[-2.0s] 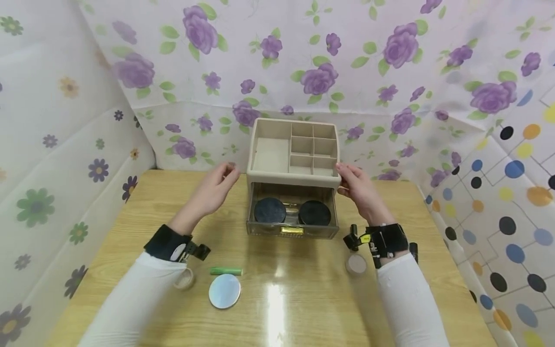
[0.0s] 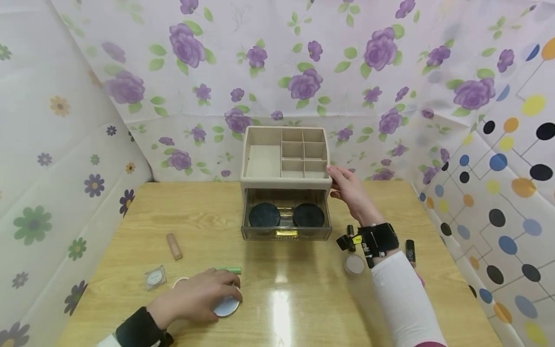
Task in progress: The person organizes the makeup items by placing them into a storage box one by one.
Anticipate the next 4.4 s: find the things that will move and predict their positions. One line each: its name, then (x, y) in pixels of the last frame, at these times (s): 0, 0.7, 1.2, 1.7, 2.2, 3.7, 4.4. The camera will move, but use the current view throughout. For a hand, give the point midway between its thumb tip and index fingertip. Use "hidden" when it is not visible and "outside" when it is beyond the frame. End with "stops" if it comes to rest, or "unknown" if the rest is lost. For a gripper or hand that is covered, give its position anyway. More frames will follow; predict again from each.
round silver compact mirror: (225, 304) (225, 301) (225, 300) (227, 300) (232, 294) (269, 211) (283, 204)
left hand: (228, 308) (230, 303) (232, 301) (234, 301) (239, 294) (275, 214) (284, 205)

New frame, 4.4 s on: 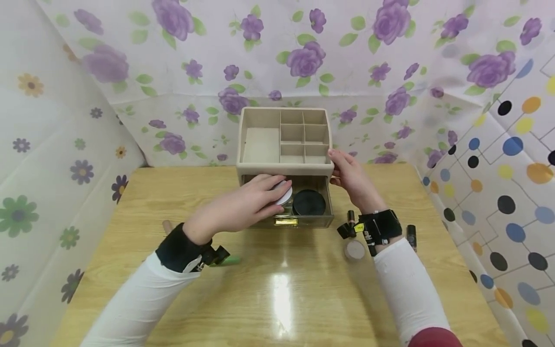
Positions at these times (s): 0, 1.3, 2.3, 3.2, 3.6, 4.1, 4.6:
round silver compact mirror: (283, 195) hidden (293, 189) (283, 186) stops
left hand: (284, 195) (288, 189) (293, 187) (272, 178) (253, 214) (284, 235) (288, 234)

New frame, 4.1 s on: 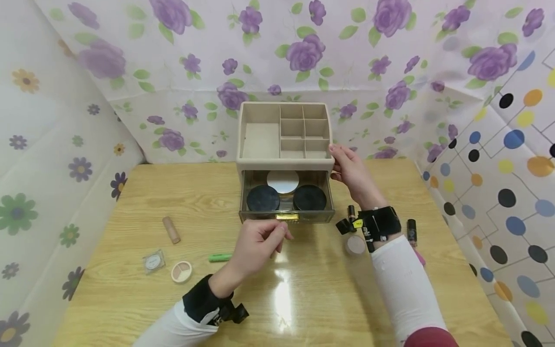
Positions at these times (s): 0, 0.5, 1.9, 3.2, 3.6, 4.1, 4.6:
smoky transparent drawer with gold handle: (287, 203) (286, 203) (284, 187) (284, 177) stops
left hand: (285, 231) (288, 230) (286, 197) (283, 186) (271, 203) (277, 199) (281, 195)

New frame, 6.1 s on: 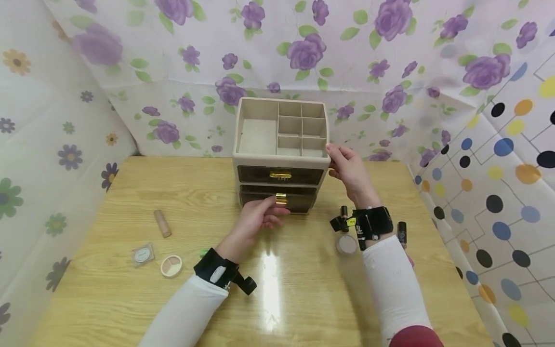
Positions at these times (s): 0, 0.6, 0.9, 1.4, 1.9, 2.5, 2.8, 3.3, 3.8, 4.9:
smoky transparent drawer with gold handle: (278, 197) (279, 204) (279, 207) (279, 211) stops
left hand: (277, 201) (278, 215) (276, 219) (277, 228) (276, 234) (275, 236) (276, 238) (275, 237) (256, 252) (223, 245)

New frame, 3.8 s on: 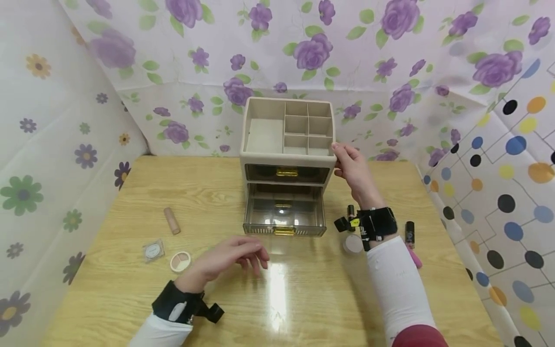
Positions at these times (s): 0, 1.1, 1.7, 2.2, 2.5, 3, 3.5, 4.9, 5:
green cosmetic tube: hidden (227, 250) (228, 249) (228, 247) (228, 245) (227, 230) (221, 214) (224, 201) (226, 200)
left hand: (262, 249) (231, 243) (229, 247) (226, 247) (227, 245) (227, 229) (223, 211) (228, 188) (229, 188)

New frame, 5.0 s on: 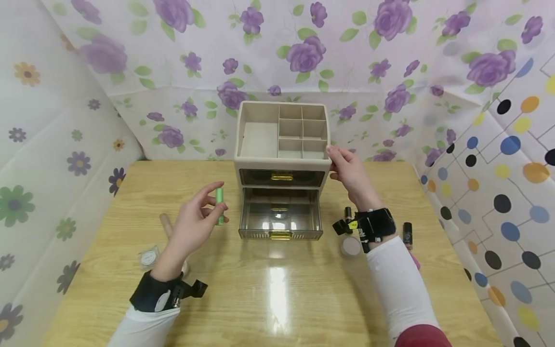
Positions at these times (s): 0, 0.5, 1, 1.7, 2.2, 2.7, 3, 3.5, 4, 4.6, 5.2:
green cosmetic tube: (220, 205) (232, 206) (254, 204) (288, 208) (296, 210) (304, 209) (307, 210) (308, 212) (311, 218) stops
left hand: (223, 193) (235, 193) (258, 192) (289, 198) (299, 203) (306, 205) (308, 206) (310, 207) (309, 204) (309, 203) (304, 200)

